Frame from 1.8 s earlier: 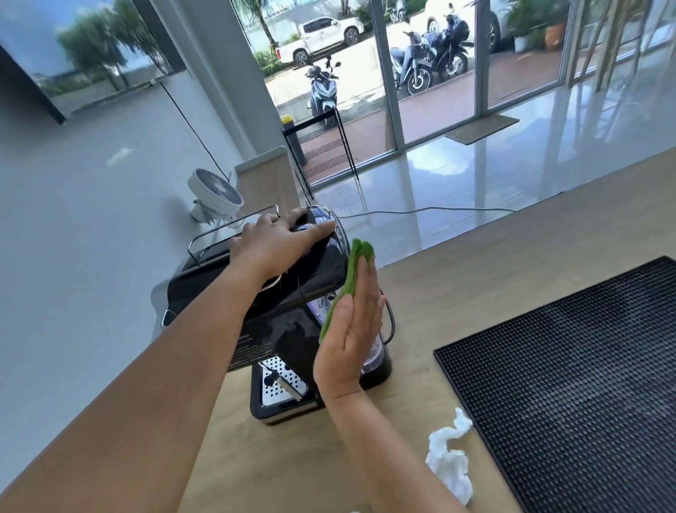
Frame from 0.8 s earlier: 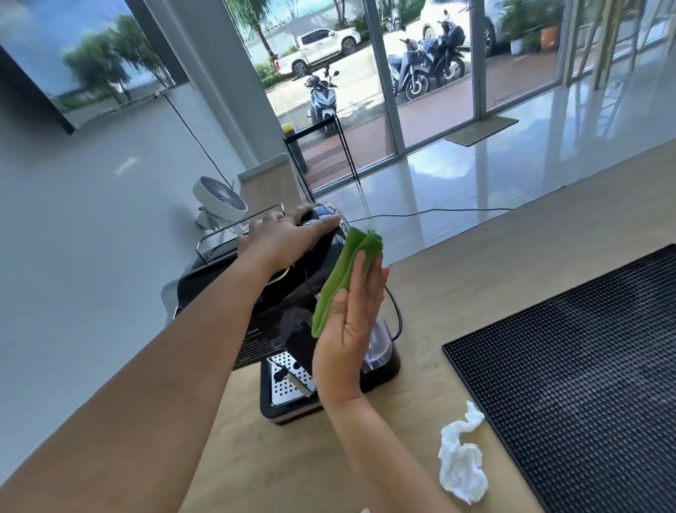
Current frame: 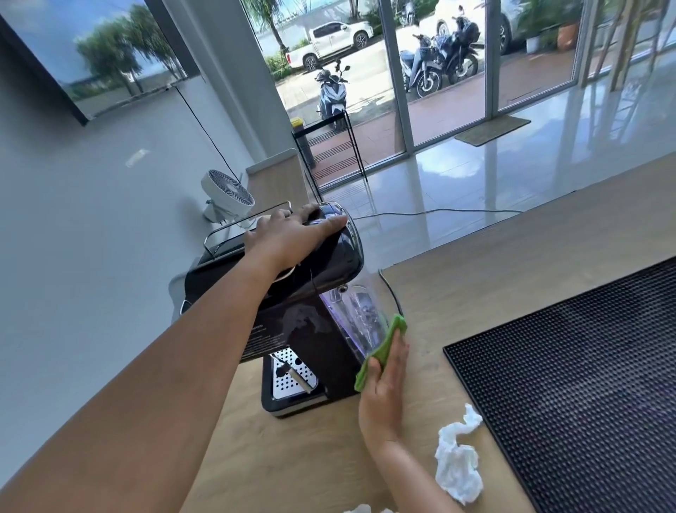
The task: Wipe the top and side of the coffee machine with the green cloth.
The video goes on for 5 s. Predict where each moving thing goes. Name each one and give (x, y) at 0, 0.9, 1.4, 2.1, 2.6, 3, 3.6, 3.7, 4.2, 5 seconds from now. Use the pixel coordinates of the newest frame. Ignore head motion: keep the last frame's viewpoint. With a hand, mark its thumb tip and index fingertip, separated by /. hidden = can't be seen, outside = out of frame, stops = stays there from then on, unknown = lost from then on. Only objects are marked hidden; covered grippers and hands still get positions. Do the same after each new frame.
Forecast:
green cloth: (381, 349) (356, 225) (358, 232) (344, 209) (340, 203) hidden hidden hidden (401, 322) (327, 345)
left hand: (345, 217)/(320, 205) (345, 216)/(319, 202) (344, 216)/(318, 201) (344, 215)/(318, 200) (343, 215)/(315, 200) (342, 215)/(316, 200) (343, 215)/(317, 201) (344, 216)/(317, 202) (345, 217)/(318, 206) (265, 244)/(252, 231)
right hand: (378, 353)/(402, 324) (363, 239)/(351, 220) (364, 232)/(350, 219) (353, 215)/(336, 208) (349, 215)/(331, 209) (346, 258)/(337, 274) (366, 267)/(355, 282) (367, 273)/(355, 288) (396, 335)/(409, 328) (353, 383)/(322, 353)

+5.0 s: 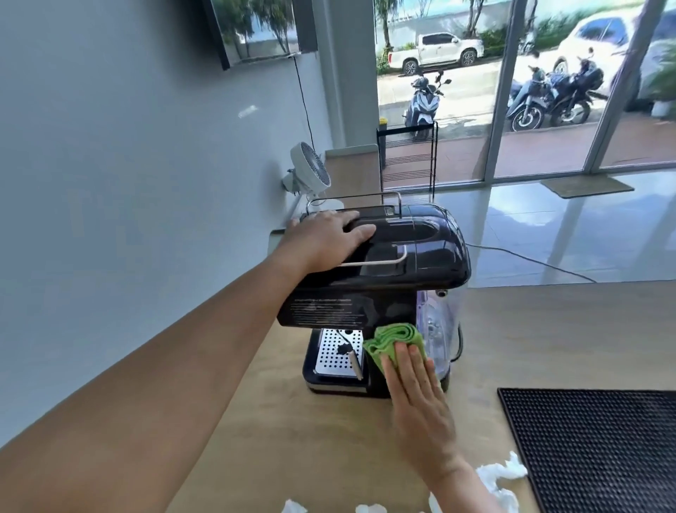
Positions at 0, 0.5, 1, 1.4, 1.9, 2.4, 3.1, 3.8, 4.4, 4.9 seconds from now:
green cloth: (393, 342) (375, 335) (369, 317) (391, 375) (385, 390) (395, 287) (497, 278) (460, 295) (454, 329) (452, 341)
left hand: (373, 225)/(357, 210) (372, 224)/(356, 210) (371, 225)/(354, 210) (371, 226)/(355, 211) (371, 227)/(355, 211) (371, 228)/(355, 212) (434, 208)/(413, 190) (454, 217)/(433, 201) stops
right hand: (406, 388)/(389, 348) (404, 360)/(371, 338) (399, 342)/(364, 320) (421, 394)/(381, 381) (414, 411)/(375, 402) (431, 324)/(394, 300) (485, 305)/(509, 260) (468, 265)/(440, 261) (447, 284)/(427, 286) (448, 259)/(433, 261)

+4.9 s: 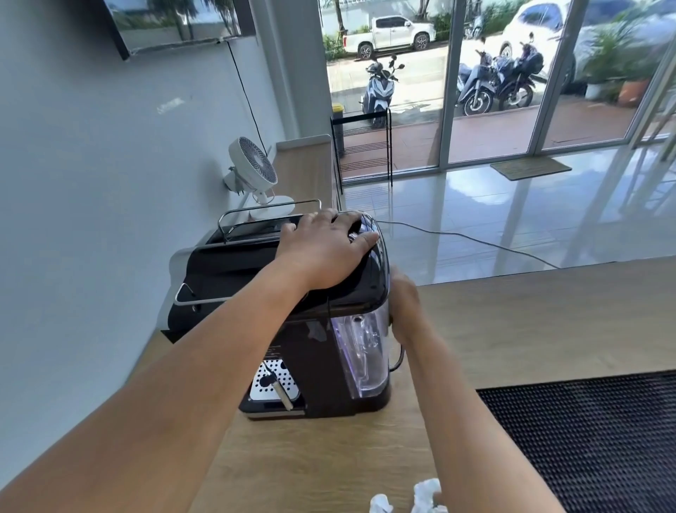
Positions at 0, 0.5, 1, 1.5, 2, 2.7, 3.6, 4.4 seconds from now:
green cloth: (388, 352) (385, 367) (363, 329) (243, 387) (247, 351) (382, 256) (407, 244) (451, 385)
black coffee machine: (299, 317) (299, 317) (299, 317) (297, 307) (293, 306) (301, 314) (317, 315) (319, 324)
left hand: (374, 229)/(359, 209) (376, 230)/(357, 211) (314, 198)/(312, 177) (283, 203)/(287, 200) (278, 199)/(287, 208) (234, 221)/(242, 232) (237, 237)/(243, 247) (351, 377)/(352, 409)
right hand: (380, 266)/(363, 270) (394, 350)/(385, 336) (393, 296)/(365, 317) (260, 313)/(238, 338) (277, 284)/(254, 292) (349, 228)/(359, 235) (363, 214)/(378, 225) (433, 349)/(415, 361)

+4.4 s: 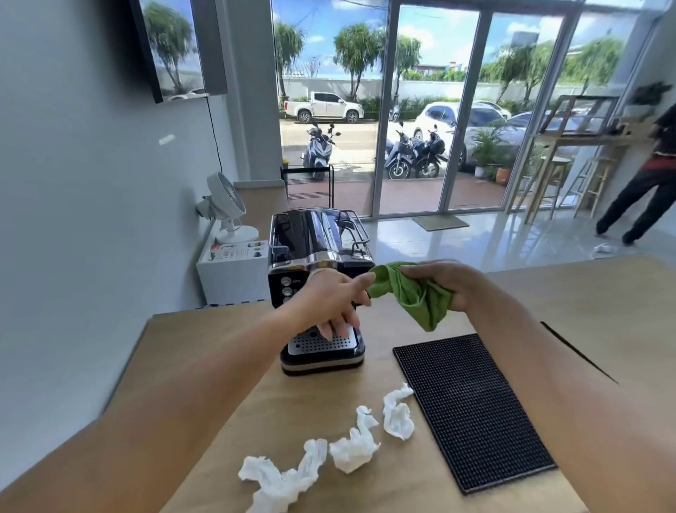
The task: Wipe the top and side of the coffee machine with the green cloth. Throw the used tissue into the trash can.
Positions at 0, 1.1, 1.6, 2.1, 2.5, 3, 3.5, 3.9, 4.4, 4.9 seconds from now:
green cloth: (412, 291) (492, 431) (487, 438) (492, 436) stops
small crumpled white tissue: (398, 414) (398, 414) (398, 414) (390, 415) (359, 440) outside outside outside outside outside
crumpled white tissue: (355, 445) (355, 445) (355, 445) (355, 445) (347, 452) (258, 503) outside outside outside outside
long crumpled white tissue: (281, 479) (281, 479) (281, 479) (301, 465) (300, 477) outside outside outside outside outside
left hand: (371, 273)/(365, 302) (468, 420)/(464, 408) (455, 421)/(444, 392) (305, 466)/(281, 442) (278, 486)/(296, 477) outside outside outside outside outside
right hand: (402, 273)/(394, 280) (508, 396)/(499, 372) (503, 414)/(494, 385) (398, 424)/(383, 405) (365, 435)/(359, 440) outside outside outside outside outside

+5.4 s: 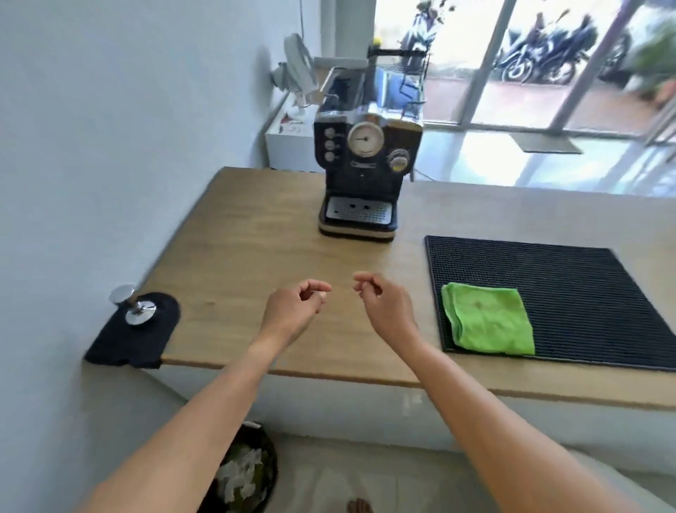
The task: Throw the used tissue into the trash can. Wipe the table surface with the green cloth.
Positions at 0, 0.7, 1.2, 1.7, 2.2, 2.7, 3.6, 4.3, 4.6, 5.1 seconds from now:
green cloth: (488, 318) (487, 320) (481, 312) (394, 297) (391, 286) (327, 317) (282, 254) (232, 212) (266, 222) (256, 236)
left hand: (323, 296)/(332, 293) (473, 303)/(456, 283) (440, 291)/(436, 277) (322, 283)/(311, 269) (282, 287)/(276, 270) (249, 288)/(243, 271) (215, 262)/(203, 249) (205, 252)/(188, 241) stops
right hand: (366, 288)/(353, 282) (515, 314)/(534, 316) (493, 288)/(492, 289) (365, 278)/(375, 279) (360, 281)/(373, 259) (302, 333)/(299, 301) (255, 259)/(259, 239) (207, 216)/(216, 198) (246, 224)/(245, 207) (234, 244)/(234, 223)

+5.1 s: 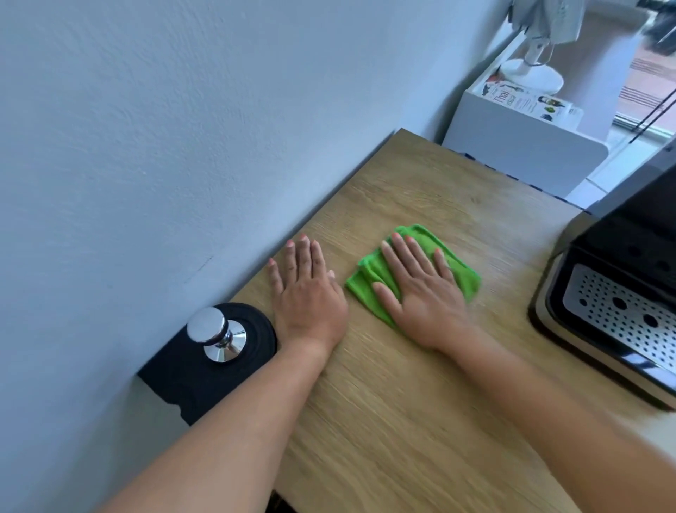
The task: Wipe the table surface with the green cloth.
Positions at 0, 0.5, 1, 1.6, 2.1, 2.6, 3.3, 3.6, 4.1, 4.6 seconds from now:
green cloth: (412, 277) (407, 296) (428, 418) (434, 475) (584, 490) outside (585, 438) outside outside outside
left hand: (328, 271)/(310, 238) (326, 272)/(309, 240) (346, 337)/(334, 295) (349, 376)/(336, 327) (443, 446)/(439, 387) (482, 436)/(475, 382) (453, 388)/(435, 334) (457, 388)/(441, 336) (426, 397)/(428, 359) (421, 434)/(418, 380)
right hand: (377, 279)/(387, 239) (368, 295)/(387, 254) (370, 425)/(394, 362) (372, 472)/(400, 404) (539, 456)/(579, 415) outside/(668, 490) (545, 420)/(587, 387) outside/(624, 476) outside/(450, 450) outside/(528, 454)

